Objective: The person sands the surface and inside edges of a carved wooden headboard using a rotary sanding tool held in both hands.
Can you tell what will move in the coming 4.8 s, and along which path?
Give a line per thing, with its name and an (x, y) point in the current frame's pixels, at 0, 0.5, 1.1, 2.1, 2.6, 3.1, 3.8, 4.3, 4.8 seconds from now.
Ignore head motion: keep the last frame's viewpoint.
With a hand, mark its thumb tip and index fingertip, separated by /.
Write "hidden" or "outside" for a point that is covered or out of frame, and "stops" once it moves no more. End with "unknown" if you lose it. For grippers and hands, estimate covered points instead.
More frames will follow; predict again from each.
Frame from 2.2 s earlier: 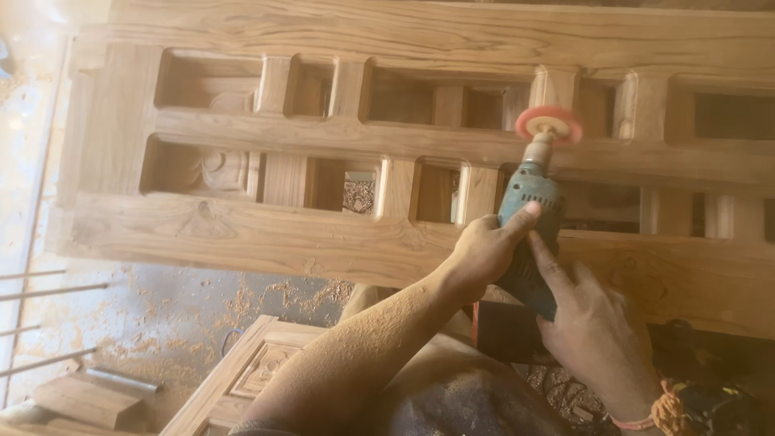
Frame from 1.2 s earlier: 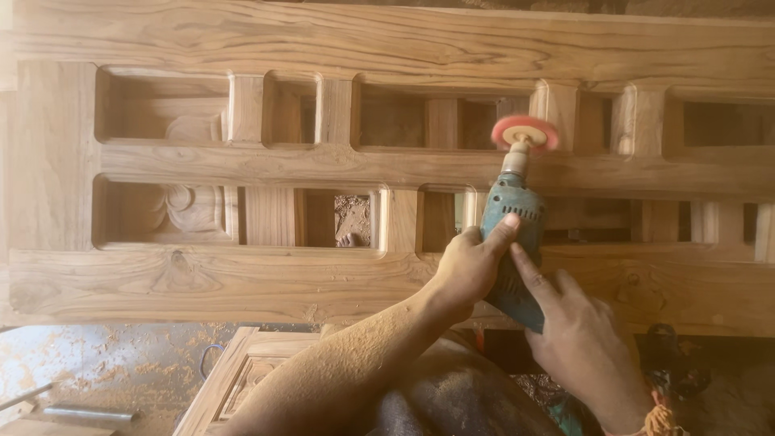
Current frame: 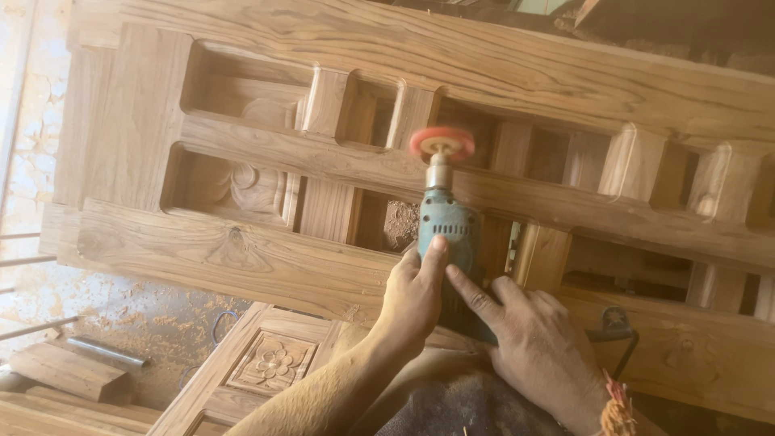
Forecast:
teal electric drill with red sanding wheel: (448, 235) (447, 177) (455, 237) (504, 190) (544, 195) (519, 150) (700, 216) (601, 204) (696, 222)
left hand: (436, 239)/(451, 248) (434, 173)/(446, 193) (441, 244)/(453, 259) (494, 190)/(480, 212) (505, 224)/(535, 157) (513, 208)/(540, 119) (677, 279)/(749, 201) (593, 252)/(639, 175) (663, 281)/(748, 200)
right hand: (480, 336)/(448, 266) (488, 272)/(447, 197) (494, 341)/(459, 272) (510, 295)/(509, 224) (573, 265)/(552, 228) (556, 211)/(530, 201) (722, 297)/(693, 277) (628, 275)/(606, 257) (712, 296)/(686, 263)

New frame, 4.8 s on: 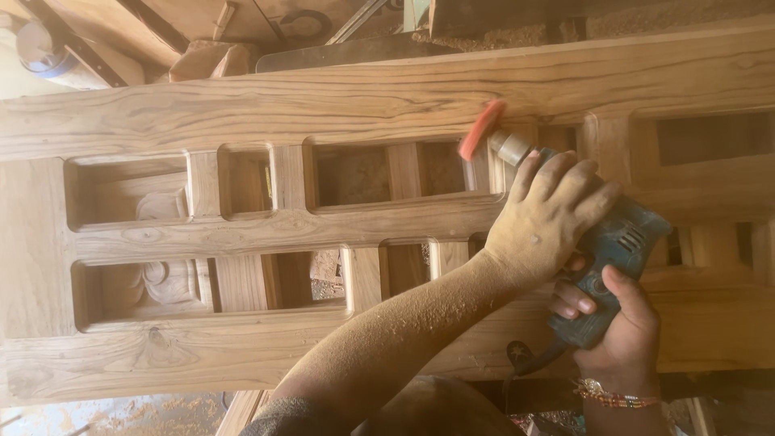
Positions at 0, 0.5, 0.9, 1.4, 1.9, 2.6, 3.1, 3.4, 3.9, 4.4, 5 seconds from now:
teal electric drill with red sanding wheel: (587, 208) (608, 231) (615, 285) (601, 222) (614, 170) (557, 289) (529, 215) (439, 241) (355, 229) (401, 204) (434, 145)
left hand: (578, 265)/(619, 182) (597, 287)/(647, 209) (605, 349)/(658, 270) (593, 246)/(618, 193) (616, 185)/(638, 137) (557, 333)/(612, 322) (528, 245)/(557, 217) (443, 262)/(456, 231) (368, 266)/(358, 221) (411, 217)/(370, 164) (465, 192)/(437, 98)
right hand: (614, 272)/(591, 246) (635, 302)/(614, 277) (638, 364)/(618, 322) (579, 305)/(598, 272) (594, 257)/(630, 210) (586, 383)/(610, 335) (550, 299)/(551, 238) (465, 313)/(457, 245) (418, 299)/(369, 244) (457, 275)/(433, 208) (486, 209)/(471, 180)

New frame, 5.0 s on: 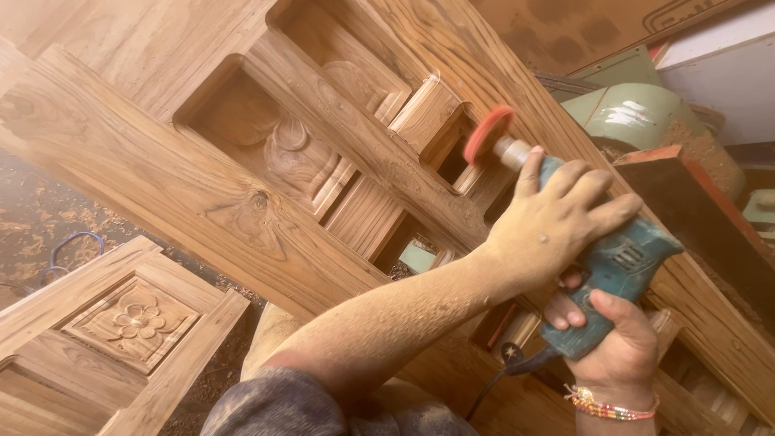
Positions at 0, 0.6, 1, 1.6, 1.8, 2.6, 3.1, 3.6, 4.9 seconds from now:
teal electric drill with red sanding wheel: (589, 222) (586, 249) (561, 248) (532, 241) (547, 239) (470, 178) (445, 238) (473, 200) (410, 247)
left hand: (561, 268)/(637, 198) (570, 300)/(633, 234) (542, 283)/(599, 228) (508, 283)/(579, 224) (514, 258)/(578, 220) (486, 192)/(483, 188) (456, 265)/(450, 247) (482, 214)/(476, 203) (411, 276)/(418, 255)
right hand: (600, 299)/(587, 266) (601, 329)/(583, 292) (566, 325)/(551, 278) (520, 323)/(523, 267) (523, 328)/(553, 262) (466, 271)/(491, 207) (440, 334)/(467, 275) (456, 291)/(488, 231) (442, 341)/(422, 286)

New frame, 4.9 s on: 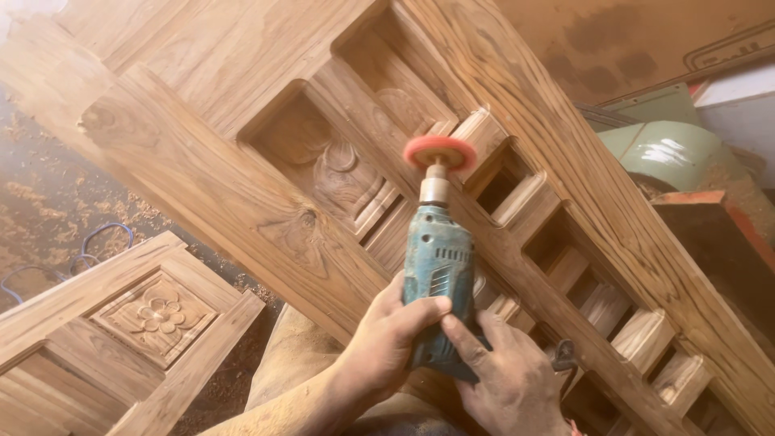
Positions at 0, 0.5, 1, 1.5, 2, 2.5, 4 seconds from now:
teal electric drill with red sanding wheel: (438, 266) (491, 223) (485, 256) (452, 226) (402, 162) (433, 186) (505, 107)
left hand: (439, 300)/(446, 276) (493, 248)/(495, 230) (487, 283)/(489, 258) (453, 247)/(460, 230) (403, 188)/(412, 169) (434, 208)/(435, 193) (483, 147)/(512, 68)
right hand: (460, 364)/(449, 311) (487, 312)/(502, 265) (492, 355)/(493, 300) (473, 317)/(461, 258) (441, 250)/(410, 198) (454, 283)/(445, 222) (518, 176)/(506, 143)

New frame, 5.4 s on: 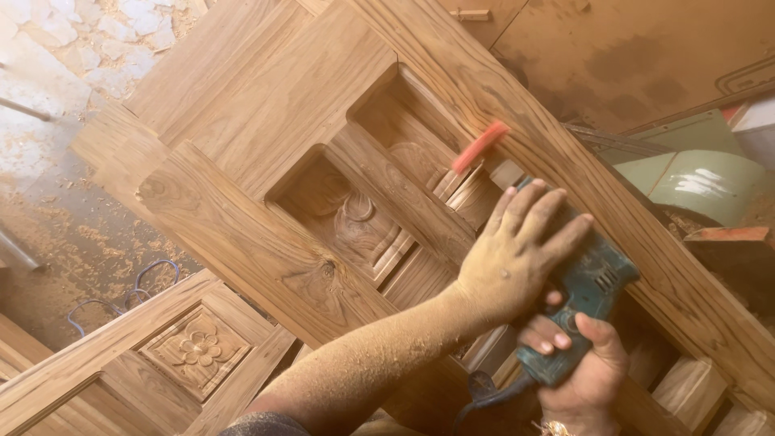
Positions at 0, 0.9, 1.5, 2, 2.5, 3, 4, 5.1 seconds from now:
teal electric drill with red sanding wheel: (567, 245) (560, 251) (535, 255) (439, 222) (358, 201) (419, 228) (488, 310) (551, 409)
left hand: (558, 295)/(591, 213) (548, 270)/(575, 217) (525, 288)/(539, 220) (434, 257)/(431, 185) (347, 215)/(357, 163) (401, 225)/(420, 196) (452, 294)/(481, 273) (525, 402)/(576, 371)
right hand: (587, 322)/(566, 286) (582, 321)/(560, 291) (567, 337)/(533, 287) (480, 295)/(450, 255) (371, 302)/(375, 221) (425, 329)/(431, 252) (505, 408)/(501, 334) outside/(546, 431)

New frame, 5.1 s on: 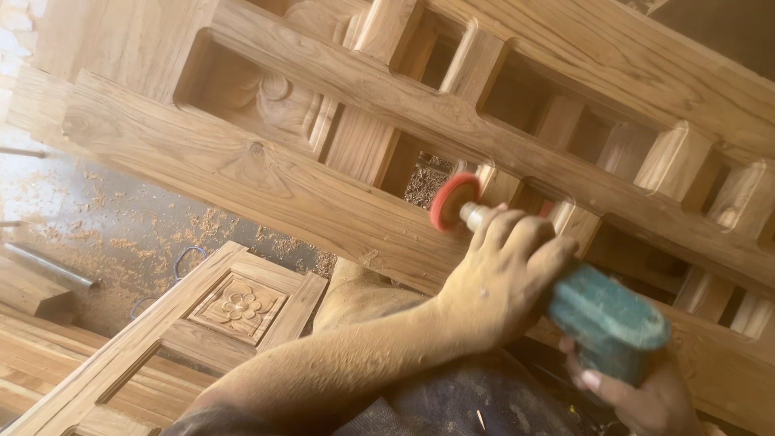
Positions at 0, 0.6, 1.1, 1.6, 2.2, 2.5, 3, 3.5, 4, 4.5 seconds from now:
teal electric drill with red sanding wheel: (569, 291) (551, 236) (449, 174) (346, 94) (454, 226) (527, 328) (532, 400) (631, 408) (535, 327) (501, 316)
left hand: (535, 290)/(573, 239) (522, 251)/(561, 192) (427, 204)/(452, 123) (329, 124)/(345, 54) (432, 240)/(470, 183) (500, 336)/(570, 308) (502, 426)/(596, 404) (393, 277)/(416, 193) (385, 265)/(391, 179) (413, 296)/(435, 205)
right hand: (587, 383)/(578, 317) (579, 328)/(569, 271) (485, 259)/(467, 209) (385, 169)/(370, 129) (486, 319)/(451, 259) (503, 411)/(499, 353) outside/(526, 412) outside/(598, 421) (497, 395)/(504, 367) (477, 396)/(493, 372)

